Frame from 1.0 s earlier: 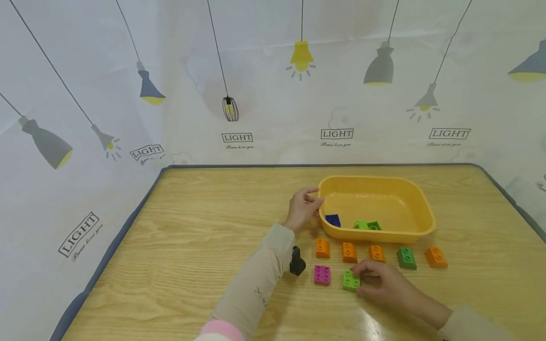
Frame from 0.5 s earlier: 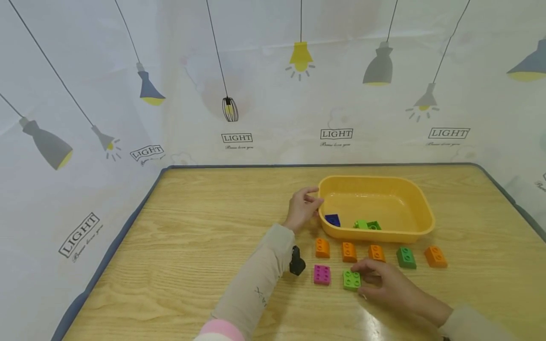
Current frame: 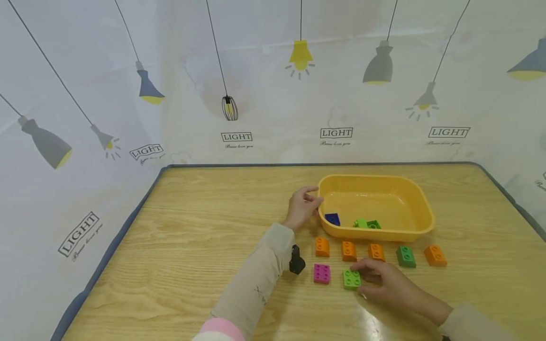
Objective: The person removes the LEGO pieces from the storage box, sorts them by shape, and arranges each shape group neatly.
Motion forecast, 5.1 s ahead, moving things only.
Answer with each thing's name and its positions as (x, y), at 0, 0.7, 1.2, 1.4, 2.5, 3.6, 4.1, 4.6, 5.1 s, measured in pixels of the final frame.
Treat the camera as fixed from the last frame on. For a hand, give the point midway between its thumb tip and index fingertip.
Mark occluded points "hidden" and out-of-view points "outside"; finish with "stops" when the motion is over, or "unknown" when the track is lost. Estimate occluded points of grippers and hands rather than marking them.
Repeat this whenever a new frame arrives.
lime green square LEGO brick: (361, 224) (361, 224) (361, 224) (361, 224) (360, 220) (368, 210) (384, 211) (382, 246) (381, 270)
right hand: (349, 273) (364, 229) (357, 212) (353, 213) (353, 214) (358, 208) (373, 209) (373, 243) (373, 267)

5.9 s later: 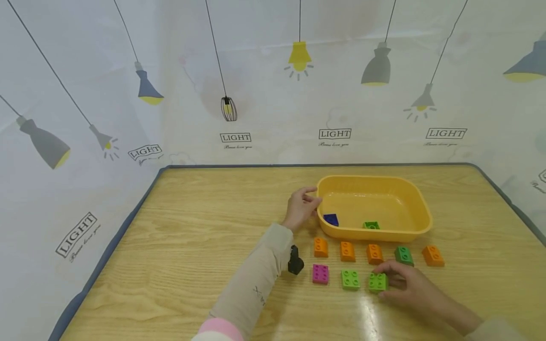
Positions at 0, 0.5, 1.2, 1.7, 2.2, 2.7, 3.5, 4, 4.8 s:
blue square LEGO brick: (331, 220) (331, 220) (331, 220) (331, 220) (331, 220) (331, 220) (331, 219) (332, 219) (344, 210)
right hand: (372, 277) (372, 278) (375, 279) (378, 265) (355, 222) (332, 214) (329, 216) (329, 216) (341, 208)

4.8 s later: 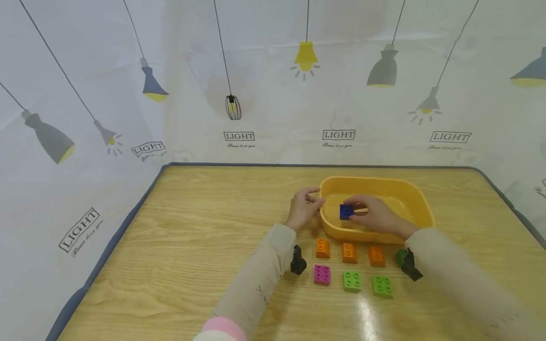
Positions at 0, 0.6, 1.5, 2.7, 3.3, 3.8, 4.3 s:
blue square LEGO brick: (347, 211) (383, 220) (423, 281) (420, 286) (420, 285) (415, 287) (414, 288)
right hand: (344, 209) (378, 212) (415, 272) (411, 280) (412, 281) (404, 281) (403, 282)

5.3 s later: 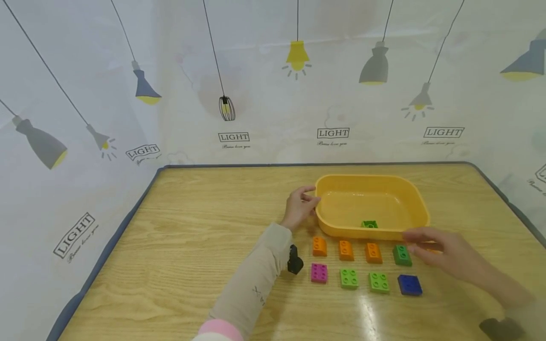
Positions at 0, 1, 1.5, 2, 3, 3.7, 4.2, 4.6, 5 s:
lime green square LEGO brick: (369, 224) (369, 224) (365, 224) (370, 224) (374, 214) (402, 223) (431, 264) (434, 279) (437, 279)
right hand: (399, 238) (361, 214) (356, 219) (357, 217) (362, 212) (392, 218) (418, 254) (421, 268) (421, 272)

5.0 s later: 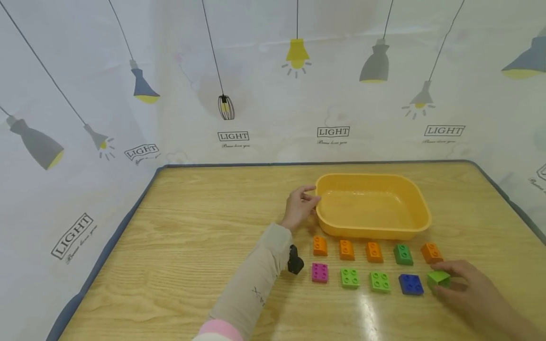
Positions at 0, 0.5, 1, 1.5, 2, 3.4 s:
right hand: (422, 272) (424, 276) (423, 275) (426, 276) (430, 280) (433, 278)

